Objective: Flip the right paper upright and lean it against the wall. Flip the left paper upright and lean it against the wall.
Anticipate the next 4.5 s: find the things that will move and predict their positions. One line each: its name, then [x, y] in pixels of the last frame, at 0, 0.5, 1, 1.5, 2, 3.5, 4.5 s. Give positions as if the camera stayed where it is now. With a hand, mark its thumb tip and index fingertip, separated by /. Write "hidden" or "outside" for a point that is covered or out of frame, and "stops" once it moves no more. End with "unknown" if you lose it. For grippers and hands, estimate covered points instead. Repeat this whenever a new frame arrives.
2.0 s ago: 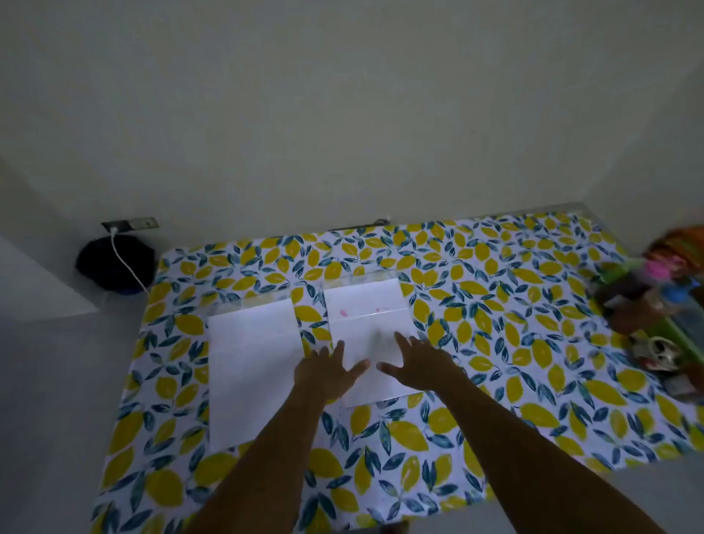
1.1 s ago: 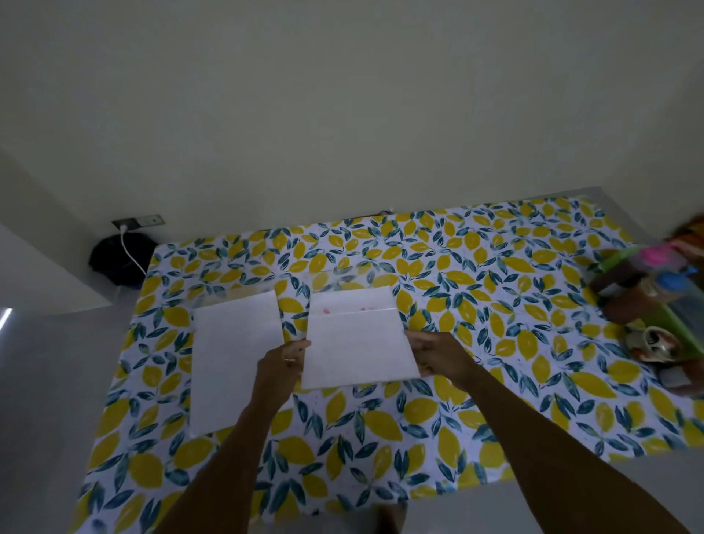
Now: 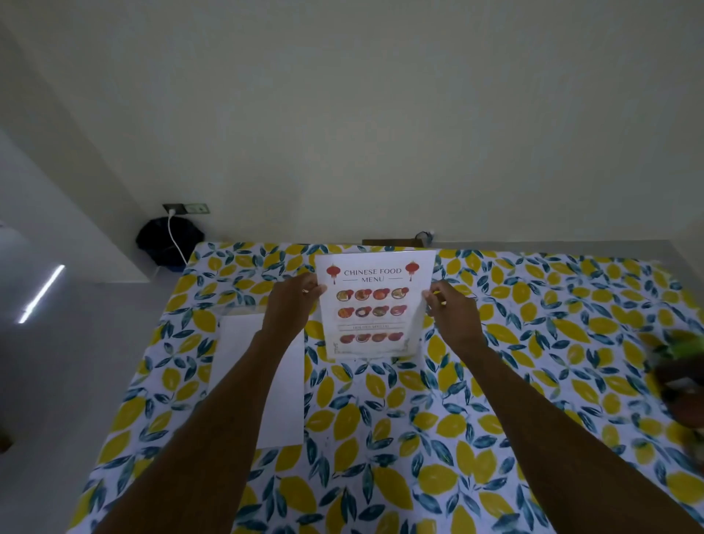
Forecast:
Thai food menu stand: [264, 380] [264, 380] [264, 380] [264, 380] [247, 385] [251, 313] [258, 307]
left hand: [322, 285]/[314, 294] [322, 288]/[322, 307] [290, 327]/[285, 327] [217, 391]/[208, 385] [179, 394]/[194, 383] [189, 305]/[182, 318] [191, 300]/[191, 304]
right hand: [426, 291]/[430, 298] [426, 293]/[429, 300] [398, 342]/[405, 349] [298, 389]/[302, 402] [303, 403]/[292, 388] [297, 303]/[304, 316] [299, 304]/[303, 313]

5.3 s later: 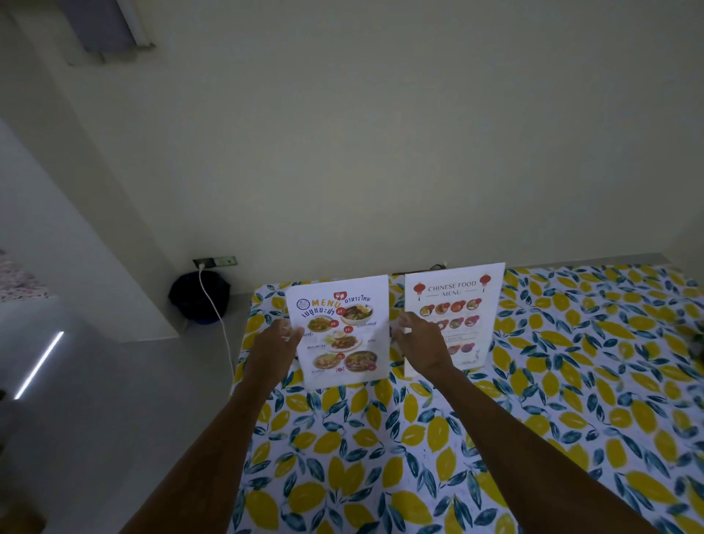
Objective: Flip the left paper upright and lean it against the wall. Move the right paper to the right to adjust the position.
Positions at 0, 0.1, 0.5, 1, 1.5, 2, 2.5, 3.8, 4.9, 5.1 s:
Chinese food menu stand: [453, 317] [453, 317] [453, 317] [453, 317] [460, 300] [584, 243] outside [670, 230] stops
left hand: [302, 327]/[290, 324] [307, 328]/[293, 324] [376, 353]/[360, 345] [425, 345]/[411, 344] [429, 321]/[415, 328] [560, 268]/[546, 270] [683, 248]/[670, 249] [643, 252]/[628, 256] [678, 247]/[644, 241] [689, 249]/[651, 236]
right hand: [397, 328]/[400, 319] [402, 330]/[405, 318] [460, 354]/[457, 336] [502, 349]/[503, 338] [496, 320]/[507, 324] [631, 261]/[634, 264] outside outside outside outside

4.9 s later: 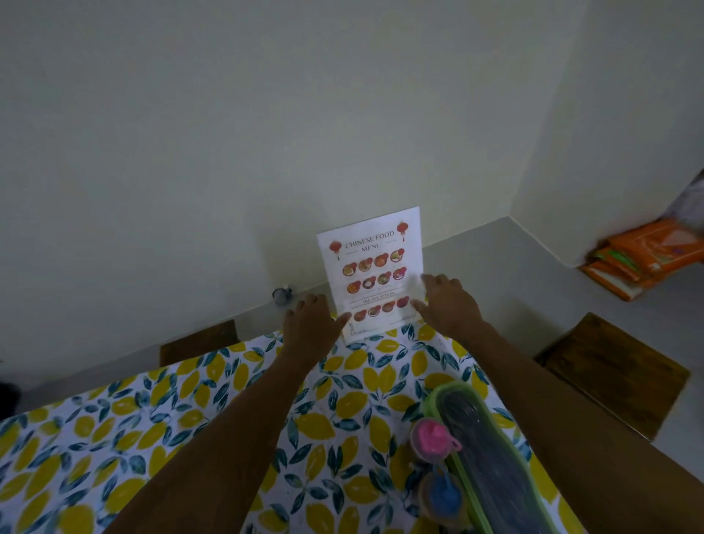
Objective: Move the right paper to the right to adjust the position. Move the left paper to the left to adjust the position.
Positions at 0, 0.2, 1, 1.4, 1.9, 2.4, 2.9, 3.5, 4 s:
left hand: [348, 311]/[322, 304] [319, 337]/[292, 316] outside outside outside outside outside outside outside
right hand: [413, 300]/[426, 280] [376, 324]/[389, 292] outside outside outside outside outside outside outside

